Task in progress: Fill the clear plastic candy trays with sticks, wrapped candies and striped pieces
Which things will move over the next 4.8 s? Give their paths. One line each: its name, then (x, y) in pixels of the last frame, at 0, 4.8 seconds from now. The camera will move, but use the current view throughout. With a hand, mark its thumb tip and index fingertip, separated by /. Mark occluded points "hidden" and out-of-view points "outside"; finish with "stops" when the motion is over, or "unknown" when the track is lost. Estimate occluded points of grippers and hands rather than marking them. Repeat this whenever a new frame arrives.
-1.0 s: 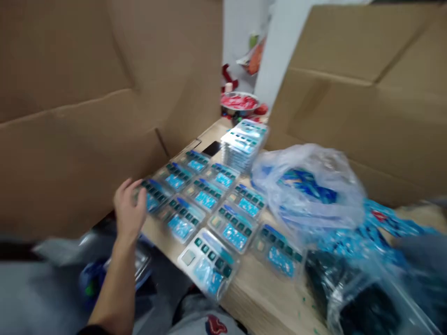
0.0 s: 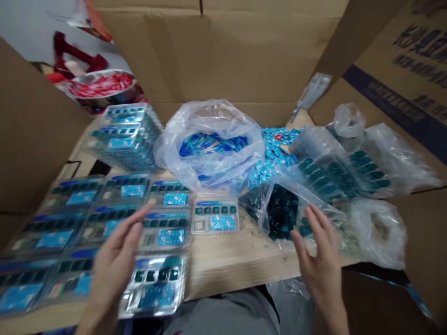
right hand: (289, 228)/(303, 204) (220, 200)/(210, 203)

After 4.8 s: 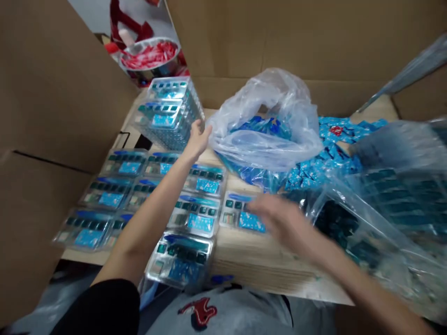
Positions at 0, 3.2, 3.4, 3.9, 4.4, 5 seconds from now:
right hand: (261, 208)/(249, 208) (296, 143)/(303, 118) (282, 164)/(277, 158) (284, 176)/(279, 169) (307, 225)/(303, 228) (261, 224)/(266, 196)

